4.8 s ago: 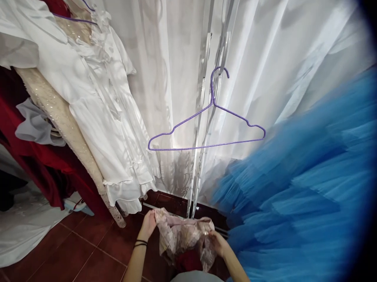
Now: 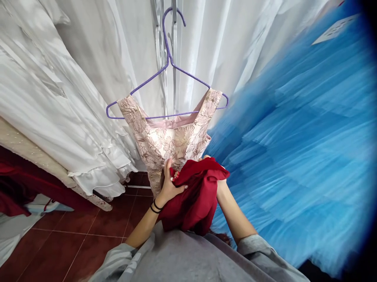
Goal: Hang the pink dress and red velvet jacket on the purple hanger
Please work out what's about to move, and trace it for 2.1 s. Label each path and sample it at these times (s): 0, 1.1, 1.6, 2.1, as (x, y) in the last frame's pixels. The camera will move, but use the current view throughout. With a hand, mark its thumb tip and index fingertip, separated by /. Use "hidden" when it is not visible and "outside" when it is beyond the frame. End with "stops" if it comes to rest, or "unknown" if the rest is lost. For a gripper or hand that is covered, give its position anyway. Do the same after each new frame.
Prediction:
red velvet jacket: (193, 196) (132, 197) (91, 133) (139, 113)
left hand: (188, 184)/(173, 158) (93, 170)/(92, 166) (51, 121)/(53, 123) (165, 116)/(161, 112)
right hand: (206, 160)/(202, 164) (126, 171)/(122, 168) (94, 77)/(90, 76) unknown

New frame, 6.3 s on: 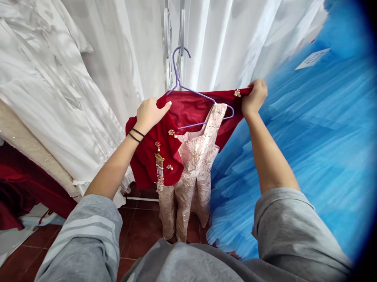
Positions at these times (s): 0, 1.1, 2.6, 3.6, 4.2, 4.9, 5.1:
red velvet jacket: (168, 137) (180, 136) (177, 145) (178, 142) (180, 140) stops
left hand: (169, 102)/(161, 109) (195, 102)/(200, 110) (167, 94)/(163, 103) (157, 103)/(163, 93) (182, 119)/(181, 120) (168, 137)/(164, 136) (162, 131)/(158, 134)
right hand: (243, 99)/(238, 95) (199, 148)/(200, 151) (185, 108)/(187, 92) (196, 108)/(194, 95) (202, 144)/(199, 143) (169, 160)/(165, 149) (194, 174)/(192, 176)

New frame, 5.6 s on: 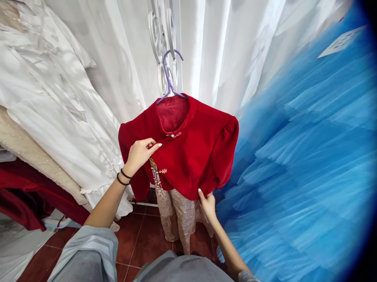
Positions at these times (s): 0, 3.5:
red velvet jacket: (180, 149) (178, 244)
left hand: (158, 143)/(154, 148) (129, 164)/(123, 155)
right hand: (199, 189)/(202, 198) (190, 190)/(191, 188)

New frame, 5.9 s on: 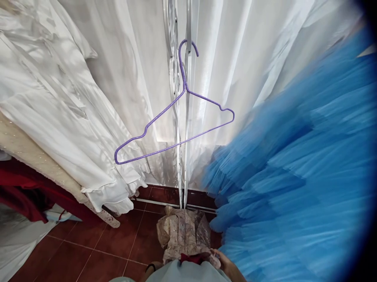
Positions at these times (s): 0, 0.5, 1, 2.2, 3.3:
pink brocade dress: hidden hidden (168, 206) (189, 187) (193, 181)

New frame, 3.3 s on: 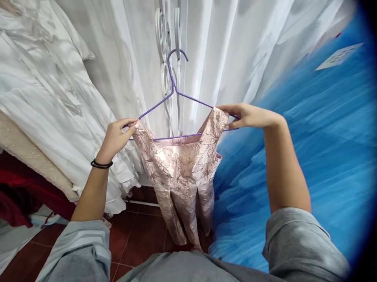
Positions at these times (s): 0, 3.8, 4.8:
pink brocade dress: (183, 174) (161, 178) (161, 178)
red velvet jacket: hidden (113, 229) (126, 147)
right hand: (222, 127)/(215, 119) (120, 182)/(113, 184) (159, 80)/(156, 88)

